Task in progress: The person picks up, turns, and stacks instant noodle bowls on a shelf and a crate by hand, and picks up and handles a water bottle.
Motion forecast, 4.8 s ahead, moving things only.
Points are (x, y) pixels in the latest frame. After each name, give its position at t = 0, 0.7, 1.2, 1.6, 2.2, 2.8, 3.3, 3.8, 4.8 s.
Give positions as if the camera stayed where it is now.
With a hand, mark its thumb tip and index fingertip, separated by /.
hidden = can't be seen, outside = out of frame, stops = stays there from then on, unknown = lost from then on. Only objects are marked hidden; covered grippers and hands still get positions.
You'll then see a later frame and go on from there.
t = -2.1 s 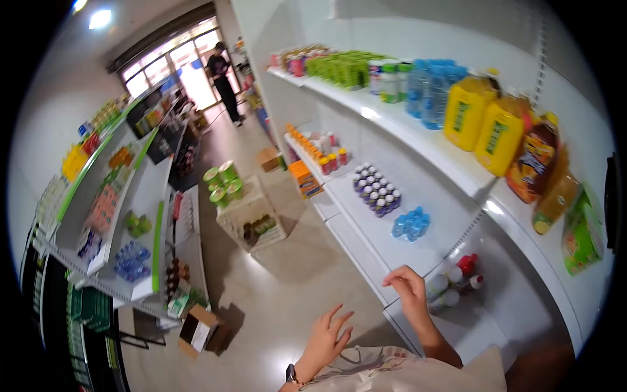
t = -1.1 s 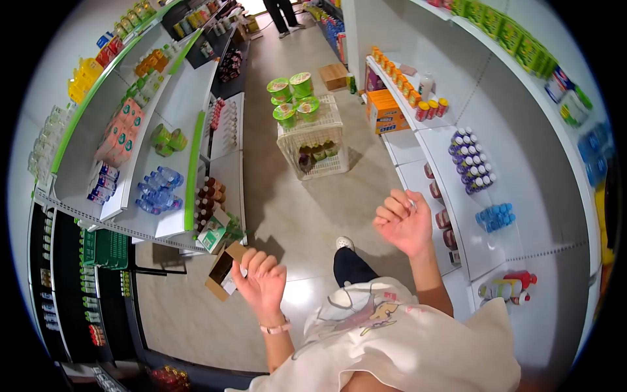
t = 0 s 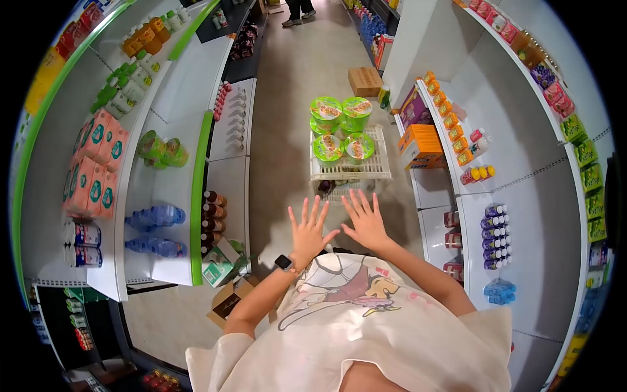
green instant noodle bowl: (357, 111) (357, 111) (357, 111) (361, 114) (374, 163) (395, 251) (390, 383) outside hidden
left hand: (338, 233)/(327, 203) (325, 185)/(323, 172) (333, 119)/(333, 114) (360, 112)/(357, 114) (358, 154)/(357, 156) (394, 233)/(402, 234) (399, 378)/(403, 376) outside unknown
right hand: (346, 227)/(345, 198) (341, 177)/(335, 164) (372, 110)/(377, 103) (374, 111)/(375, 109) (394, 152)/(393, 155) (423, 274)/(422, 263) (357, 389)/outside outside unknown

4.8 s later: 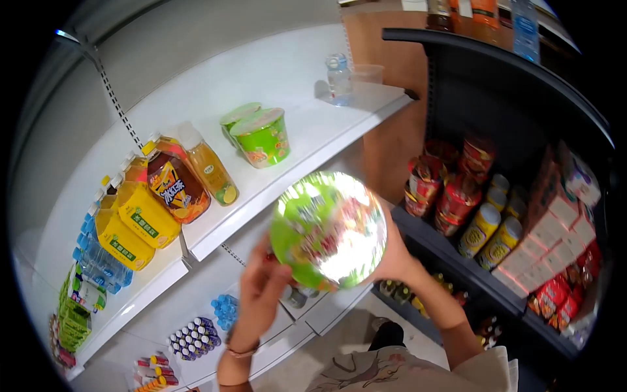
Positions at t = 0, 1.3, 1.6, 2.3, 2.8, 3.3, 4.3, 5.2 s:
green instant noodle bowl: (328, 231) (233, 94) stops
left hand: (285, 264)/(265, 227) (325, 169)/(311, 129) (313, 391)/(296, 372) outside unknown
right hand: (344, 281)/(362, 192) (287, 103)/(254, 108) outside unknown

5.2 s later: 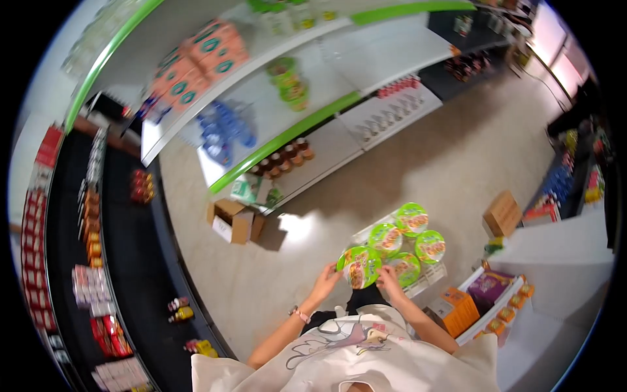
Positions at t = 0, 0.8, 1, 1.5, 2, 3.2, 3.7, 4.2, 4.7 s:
green instant noodle bowl: (360, 267) (190, 388) (185, 388) (148, 381) (154, 389) hidden hidden hidden hidden
left hand: (341, 273)/(337, 263) outside outside outside outside unknown
right hand: (378, 268)/(379, 267) outside/(154, 380) (151, 391)/(152, 379) (128, 383)/(124, 370) (136, 388)/(132, 380) unknown

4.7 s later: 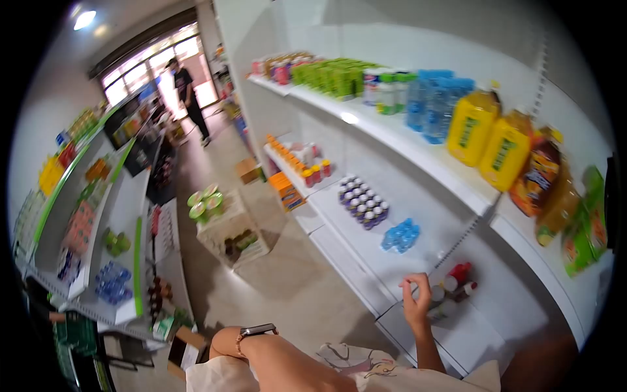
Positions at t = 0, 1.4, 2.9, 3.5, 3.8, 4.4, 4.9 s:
green instant noodle bowl: (215, 203) (215, 203) (215, 203) (213, 199) (213, 202) (173, 239) (197, 265)
left hand: outside (189, 182)/(208, 172) (200, 244)/(202, 248) (207, 195)/(209, 198) (204, 204)/(207, 205) (182, 246)/(182, 248) (230, 244)/(225, 262)
right hand: (407, 283)/(407, 280) (267, 248)/(268, 250) (241, 218)/(245, 220) (221, 197)/(222, 199) (222, 197)/(223, 199) (171, 227)/(167, 233) (183, 246)/(172, 266)

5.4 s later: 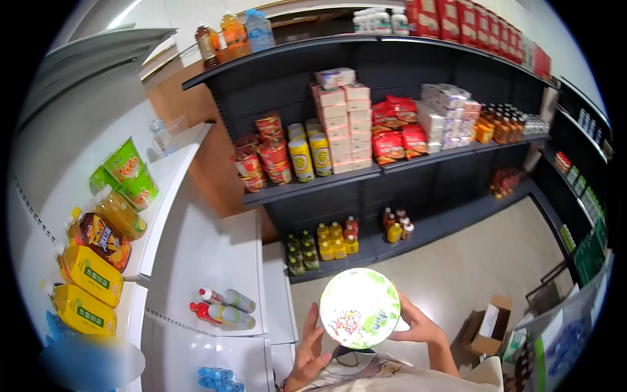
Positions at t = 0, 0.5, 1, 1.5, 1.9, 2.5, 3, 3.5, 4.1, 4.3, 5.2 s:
green instant noodle bowl: (360, 308) (327, 224) (271, 175) (175, 146) (142, 164) stops
clear water bottle with blue lid: (162, 137) (162, 137) (162, 137) (162, 137) (162, 137) (159, 136) (184, 104) (223, 120) (289, 159) (306, 158) (337, 170)
left hand: (330, 354)/(324, 323) (314, 256)/(301, 228) (272, 194)/(251, 178) (193, 159)/(169, 155) (191, 161)/(172, 155) (217, 158)/(212, 161) (245, 159)/(229, 155) (256, 149)/(226, 156) (304, 145)/(281, 146) (315, 147)/(293, 149) (344, 169)/(321, 175)
right hand: (387, 338)/(386, 291) (344, 253)/(347, 219) (282, 196)/(287, 173) (188, 155)/(190, 132) (152, 163)/(151, 149) (155, 135)/(156, 114) (185, 109)/(185, 84) (234, 112)/(218, 91) (297, 107)/(281, 103) (313, 110)/(282, 109) (338, 120)/(329, 108)

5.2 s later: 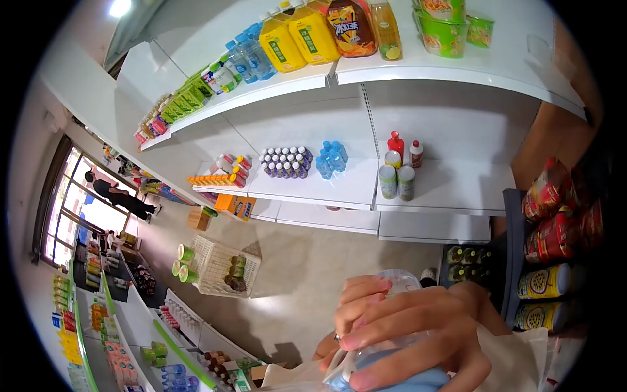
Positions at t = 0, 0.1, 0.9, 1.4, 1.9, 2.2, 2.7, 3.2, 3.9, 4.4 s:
clear water bottle with blue lid: (392, 343) (393, 340) (406, 342) (412, 352) (430, 280) (429, 275) (463, 253) (546, 56) (543, 48) hidden
left hand: (369, 352)/(372, 310) (364, 349)/(372, 307) (369, 343)/(386, 300) (383, 342)/(380, 295) (430, 323)/(397, 257) (439, 326)/(391, 252) (468, 291)/(434, 223) (472, 219)/(476, 182) (426, 218)/(426, 196) (307, 352)/(312, 311)
right hand: outside outside (407, 389)/(429, 387) outside/(453, 388) (425, 349)/(456, 318) (456, 343)/(508, 289) (497, 266)/(537, 163) unknown

